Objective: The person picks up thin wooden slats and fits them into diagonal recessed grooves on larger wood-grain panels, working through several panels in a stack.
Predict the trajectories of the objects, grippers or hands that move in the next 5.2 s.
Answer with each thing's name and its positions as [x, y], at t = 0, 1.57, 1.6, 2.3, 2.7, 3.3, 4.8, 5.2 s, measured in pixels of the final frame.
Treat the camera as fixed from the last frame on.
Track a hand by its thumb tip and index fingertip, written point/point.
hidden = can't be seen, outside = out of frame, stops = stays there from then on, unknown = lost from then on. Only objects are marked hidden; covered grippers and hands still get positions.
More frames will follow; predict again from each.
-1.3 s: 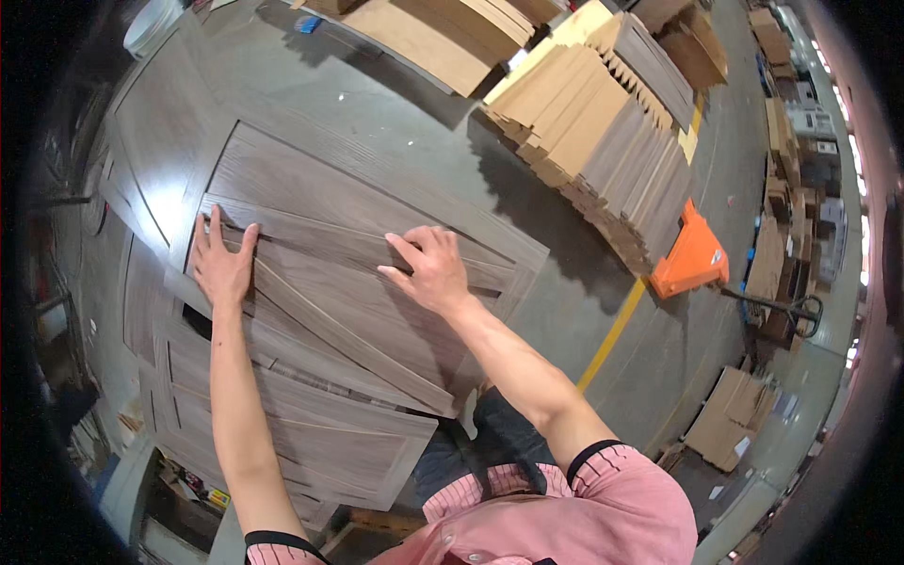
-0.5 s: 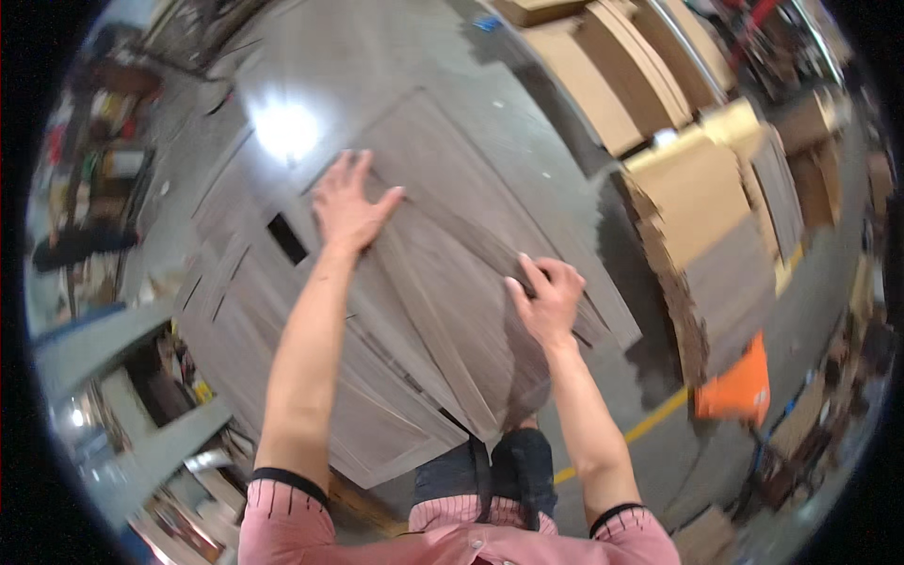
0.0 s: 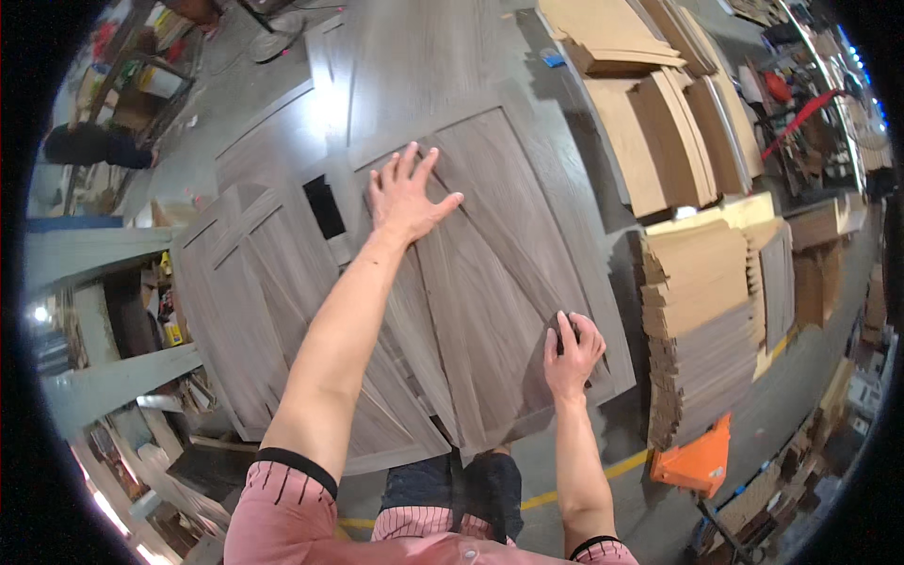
thin grey wood-grain slat: [511, 261] [524, 258] [523, 258] [520, 255] [518, 254] [517, 250] [517, 249] [532, 248]
thin grey wood-grain slat: [449, 322] [449, 322] [449, 322] [449, 322] [449, 322] [449, 322] [442, 310] [448, 302]
right hand: [551, 333]/[561, 315] [556, 374]/[592, 358] [558, 374]/[593, 358] unknown

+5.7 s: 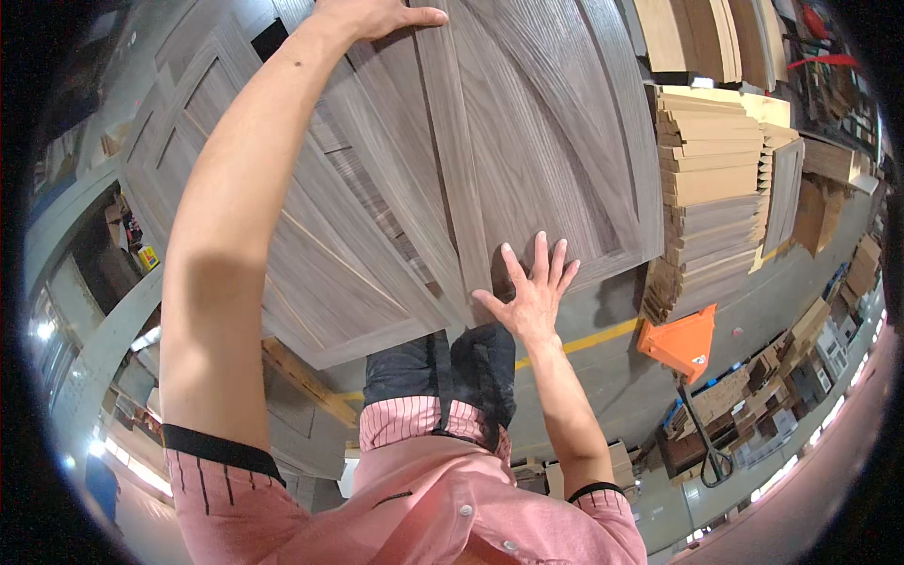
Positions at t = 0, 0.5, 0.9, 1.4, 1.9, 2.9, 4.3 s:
thin grey wood-grain slat: [565, 99] [566, 99] [567, 99] [541, 89] [547, 84] [546, 97] [584, 194]
thin grey wood-grain slat: [459, 148] [462, 146] [465, 143] [457, 135] [458, 133] [460, 155] [612, 242]
right hand: [480, 294]/[504, 247] [496, 294]/[501, 260] [498, 298]/[500, 265] [496, 296]/[501, 266] [498, 292]/[504, 261] [492, 283]/[499, 250] [514, 327]/[546, 290]

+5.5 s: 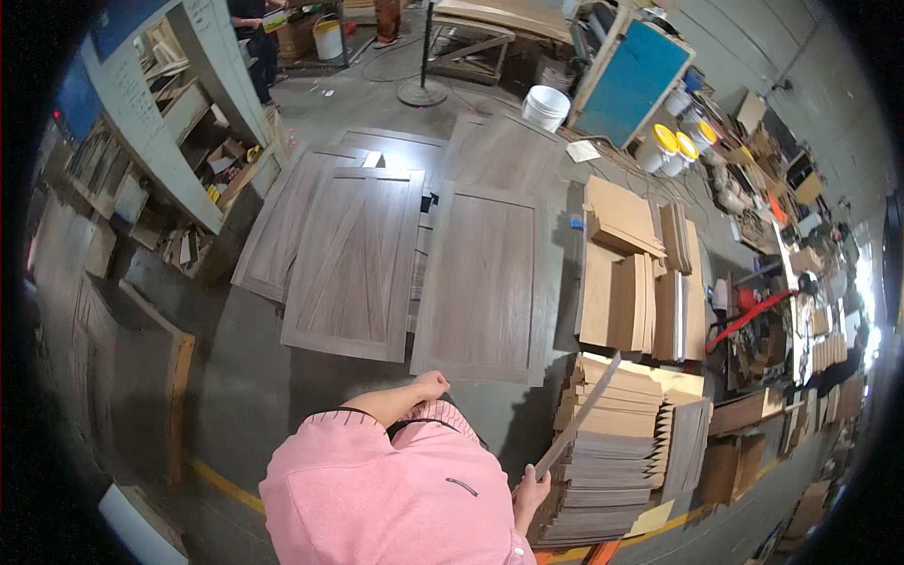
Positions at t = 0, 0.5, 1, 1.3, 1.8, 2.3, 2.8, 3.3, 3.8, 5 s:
thin grey wood-grain slat: [582, 412] [512, 339] [499, 327] [535, 341] [540, 344] [521, 323] [560, 315] [555, 322] [546, 324] [364, 265]
thin grey wood-grain slat: [579, 415] [510, 342] [499, 331] [535, 344] [541, 346] [522, 325] [559, 316] [554, 323] [546, 325] [349, 257]
left hand: [449, 387]/[444, 386] [401, 393]/[398, 392] [409, 415]/[403, 412] [414, 402]/[413, 404] [492, 380]/[492, 384] [523, 377]/[528, 382] [552, 330]/[556, 336] [538, 504]/[557, 501] [472, 357]/[473, 368] [365, 290]/[366, 290]
right hand: [527, 468]/[538, 464] [515, 417]/[535, 399] [513, 416]/[530, 396] [521, 415]/[537, 401] [518, 416]/[537, 403] [499, 413]/[521, 395] [513, 409]/[528, 394] [515, 413]/[534, 401] [506, 411]/[528, 402] [487, 414]/[499, 403]

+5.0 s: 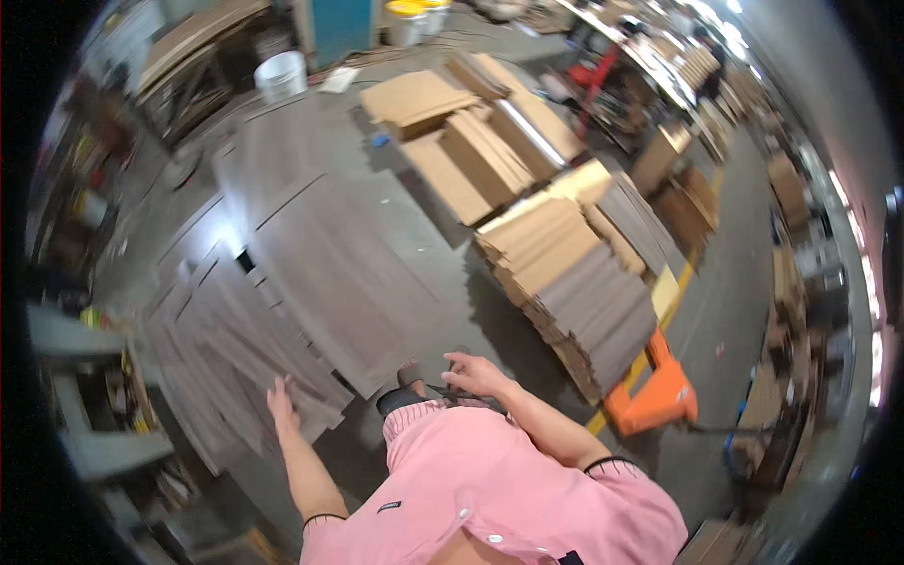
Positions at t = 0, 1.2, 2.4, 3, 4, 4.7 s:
thin grey wood-grain slat: [243, 367] hidden hidden hidden [274, 388] [274, 388]
grey slat with tan back: hidden [588, 289] [550, 235] [541, 231] [388, 142] [273, 240]
grey slat with tan back: hidden hidden [548, 235] [540, 232] [388, 145] [270, 249]
left hand: [277, 376]/[279, 374] [484, 376]/[478, 393] [487, 320]/[477, 339] [484, 411]/[478, 425] [463, 234]/[436, 237] [346, 270]/[321, 281]
right hand: [448, 374]/[449, 353] [561, 306]/[561, 311] [529, 259]/[536, 265] [524, 262]/[534, 272] [427, 210]/[417, 220] [320, 170]/[339, 166]

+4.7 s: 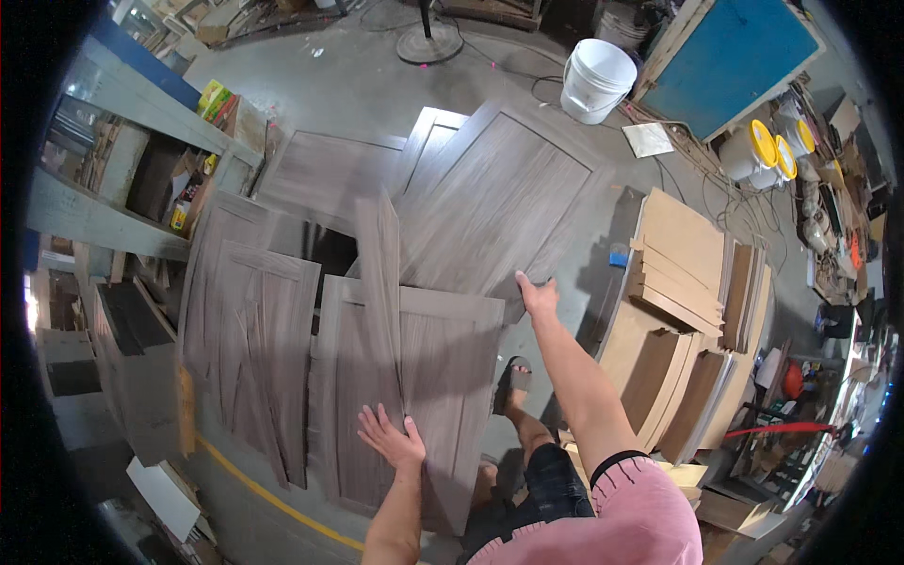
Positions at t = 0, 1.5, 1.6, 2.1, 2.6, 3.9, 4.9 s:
grey slat with tan back: [388, 297] [335, 412] [288, 429] [293, 497] [397, 452] [442, 421] [471, 443]
grey slat with tan back: [376, 302] [328, 418] [285, 434] [290, 498] [391, 453] [386, 436] [399, 448]
grey wood-grain door panel: [492, 209] [531, 455] [487, 448] [405, 437] [415, 428] stops
left hand: [409, 420]/[378, 405] [373, 493]/[346, 477] [355, 519]/[331, 509] [367, 560]/[347, 553] [401, 532]/[380, 505] [379, 500]/[378, 486] [383, 468]/[392, 448]
right hand: [518, 274]/[543, 281] [621, 503]/[658, 469] [562, 489]/[579, 462] [459, 457]/[479, 434] [402, 508]/[402, 493] [458, 497]/[482, 489] [405, 521]/[423, 512]

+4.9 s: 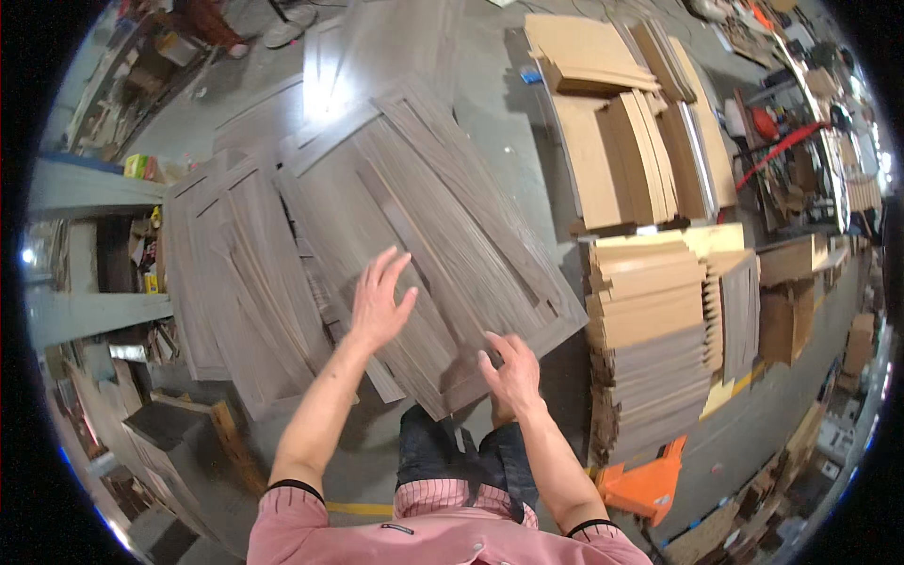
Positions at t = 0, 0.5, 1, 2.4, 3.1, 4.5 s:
grey slat with tan back: [473, 195] [458, 178] [449, 171] [449, 171] [449, 171] [417, 271]
grey slat with tan back: [412, 251] [415, 259] [418, 267] [444, 227] [441, 220] [442, 217]
right hand: [479, 359]/[490, 334] [514, 259]/[527, 236] [465, 353]/[486, 327] [497, 301]/[518, 280] [502, 300]/[523, 277] [437, 367]/[456, 335]

